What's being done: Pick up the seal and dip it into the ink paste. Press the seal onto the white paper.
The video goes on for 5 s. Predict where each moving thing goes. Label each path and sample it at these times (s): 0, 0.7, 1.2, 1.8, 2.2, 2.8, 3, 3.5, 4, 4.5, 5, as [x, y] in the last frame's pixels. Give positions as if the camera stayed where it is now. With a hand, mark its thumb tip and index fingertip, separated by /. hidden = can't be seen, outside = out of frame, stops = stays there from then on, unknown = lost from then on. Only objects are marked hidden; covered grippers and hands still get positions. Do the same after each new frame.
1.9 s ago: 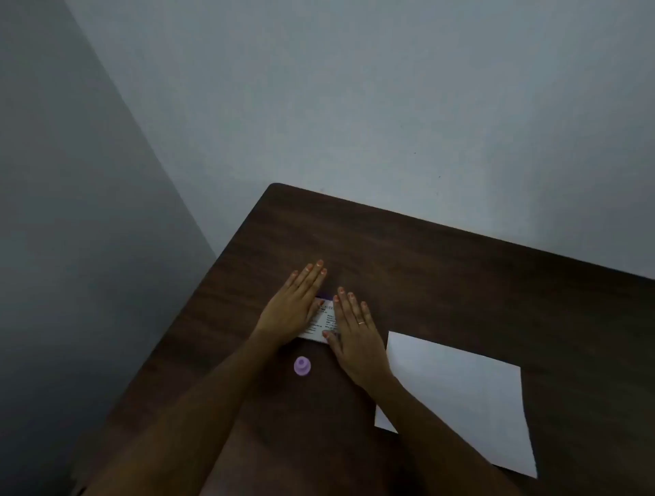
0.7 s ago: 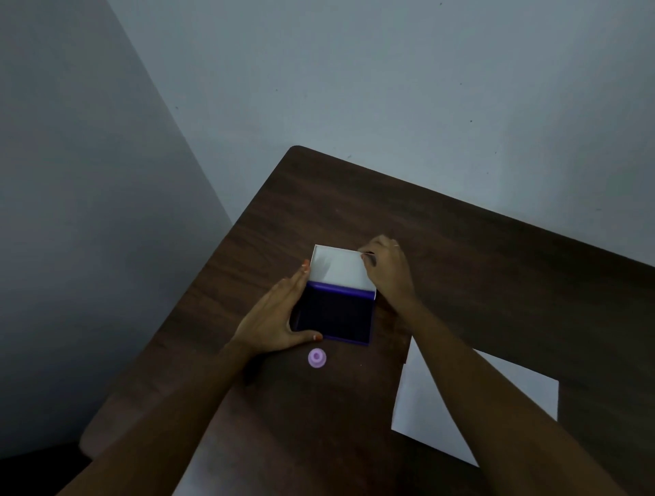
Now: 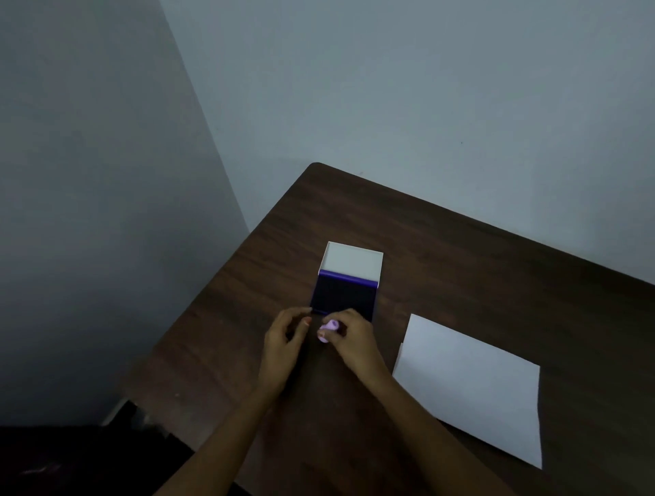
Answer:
small lilac seal stamp: [329, 329] [375, 305] [363, 295] [335, 292] [334, 293] [410, 295] [431, 299] [477, 316] [428, 322] [421, 323] [420, 325]
left hand: [307, 322]/[314, 310] [335, 351]/[337, 332] [333, 316]/[315, 280] [332, 315]/[313, 279] [331, 314]/[313, 279] [327, 307]/[315, 277] [318, 303]/[312, 279] [456, 375]/[420, 345] [453, 376]/[417, 362] [449, 393]/[418, 365] [443, 409]/[419, 360]
right hand: [321, 330]/[322, 323] [375, 307]/[362, 299] [361, 292]/[361, 288] [336, 291]/[331, 282] [337, 292]/[330, 285] [409, 298]/[398, 291] [432, 302]/[417, 295] [478, 318]/[472, 311] [425, 319]/[429, 315] [422, 321]/[427, 317] [419, 326]/[425, 322]

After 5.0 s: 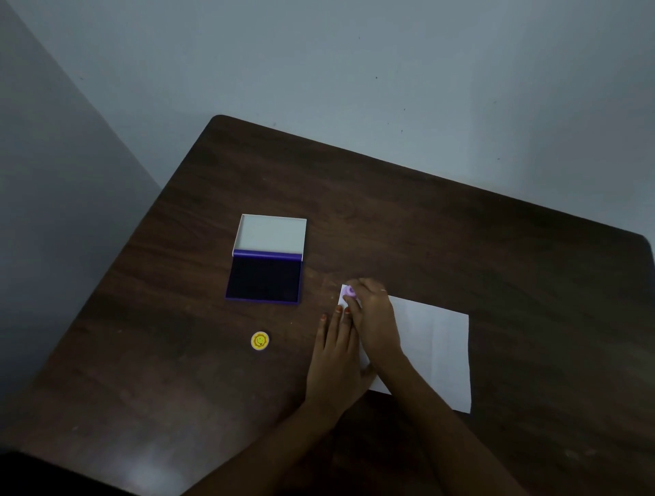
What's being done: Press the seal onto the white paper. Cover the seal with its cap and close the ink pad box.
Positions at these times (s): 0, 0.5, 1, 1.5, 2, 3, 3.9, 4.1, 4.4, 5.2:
small lilac seal stamp: [350, 292] [352, 290] [427, 281] [417, 276] [370, 287] [292, 326] [273, 332] [263, 331] stops
round seal cap with yellow smiley: [260, 341] [260, 341] [260, 341] [260, 341] [264, 338] [274, 333] hidden hidden hidden hidden
left hand: [378, 372]/[353, 328] [385, 360]/[353, 328] [382, 346]/[351, 324] [384, 346]/[354, 319] [291, 340]/[281, 313] [268, 331]/[278, 324] [226, 317]/[241, 315] [202, 317]/[218, 312] [199, 308]/[219, 304] [235, 214]/[234, 213]
right hand: [347, 296]/[355, 289] [349, 291]/[356, 286] [428, 280]/[424, 278] [418, 279]/[414, 277] [372, 290]/[366, 291] [291, 329]/[291, 316] [269, 329]/[269, 321] [256, 334]/[255, 322] [250, 342]/[254, 310] [302, 217]/[303, 214]

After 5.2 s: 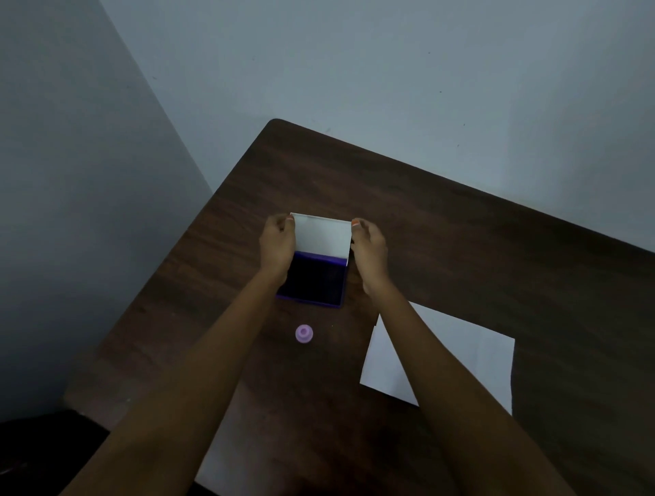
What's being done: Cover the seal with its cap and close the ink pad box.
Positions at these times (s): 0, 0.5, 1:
purple ink pad box with white hinged lid: [318, 259] [311, 270] [310, 278]
left hand: [290, 215]/[287, 213] [275, 252]/[274, 234] [266, 304]/[273, 281]
right hand: [354, 223]/[354, 220] [346, 265]/[345, 240] [339, 310]/[332, 288]

